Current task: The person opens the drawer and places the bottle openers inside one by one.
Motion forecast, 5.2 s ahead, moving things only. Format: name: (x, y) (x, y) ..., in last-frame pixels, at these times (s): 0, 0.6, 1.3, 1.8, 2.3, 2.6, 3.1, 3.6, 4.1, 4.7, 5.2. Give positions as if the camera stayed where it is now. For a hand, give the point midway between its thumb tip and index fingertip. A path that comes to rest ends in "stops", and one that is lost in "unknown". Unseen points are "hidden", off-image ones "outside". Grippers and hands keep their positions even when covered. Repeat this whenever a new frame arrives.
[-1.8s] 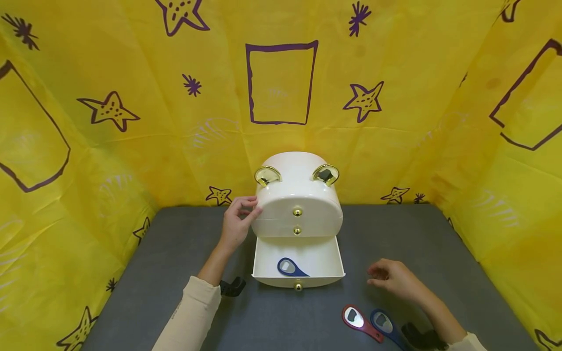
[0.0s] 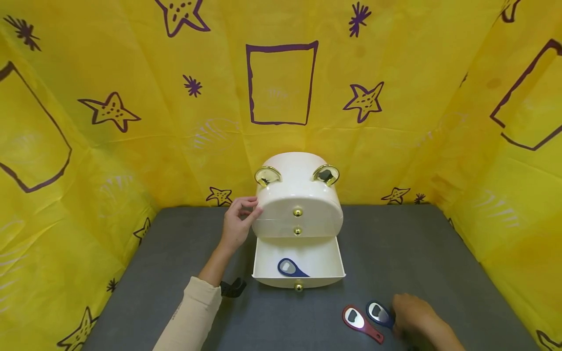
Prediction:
blue bottle opener: (384, 318) (369, 299) (370, 285) (367, 270) (355, 258) (349, 253) (341, 254) (335, 255) (334, 255) (301, 263) (301, 263)
right hand: (397, 329) (376, 308) (376, 296) (374, 280) (362, 267) (355, 262) (347, 262) (342, 262) (339, 262) (343, 268) (354, 288)

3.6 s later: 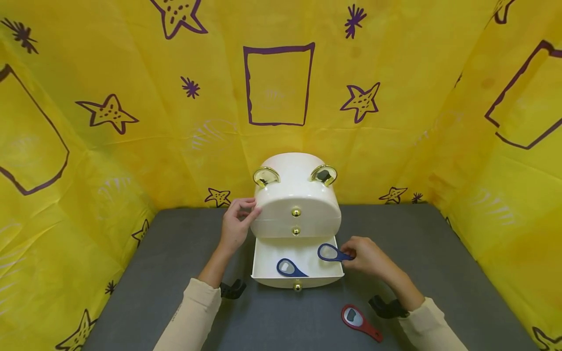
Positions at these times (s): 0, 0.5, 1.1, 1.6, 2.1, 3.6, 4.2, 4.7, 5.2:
blue bottle opener: (334, 254) (332, 255) (299, 262) stops
red bottle opener: (360, 322) (360, 322) (360, 322) (360, 322) (360, 322) (357, 321) (362, 306) (365, 286) (366, 272)
right hand: (341, 262) (338, 261) (341, 267) (353, 287) (362, 312) (366, 334) (369, 321) (371, 299) (371, 284)

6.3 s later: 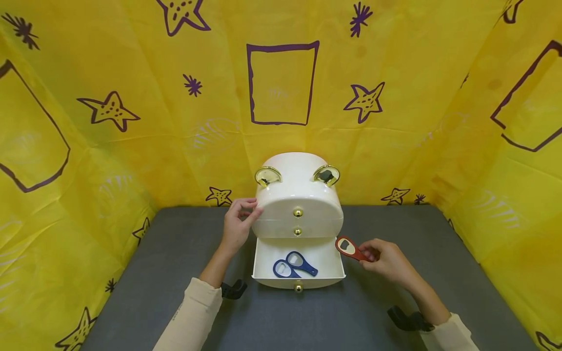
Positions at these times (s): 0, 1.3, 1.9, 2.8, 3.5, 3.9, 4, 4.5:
red bottle opener: (352, 251) (333, 252) (306, 258) stops
right hand: (359, 261) (334, 257) (335, 258) (329, 272) (304, 306) (294, 298) (292, 297) (291, 286)

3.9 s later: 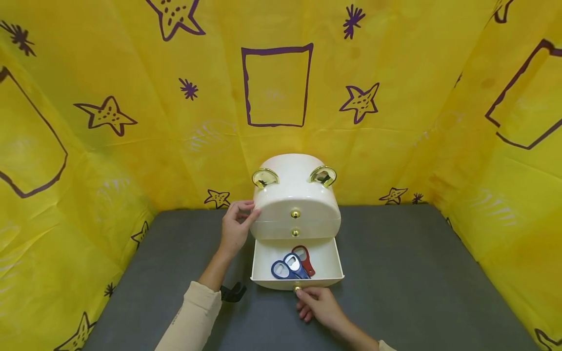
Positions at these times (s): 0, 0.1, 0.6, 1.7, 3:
white drawer with gold knob: (297, 266) (297, 266) (296, 261) (295, 245) (295, 245)
right hand: (292, 299) (291, 298) (289, 287) (289, 255) unknown

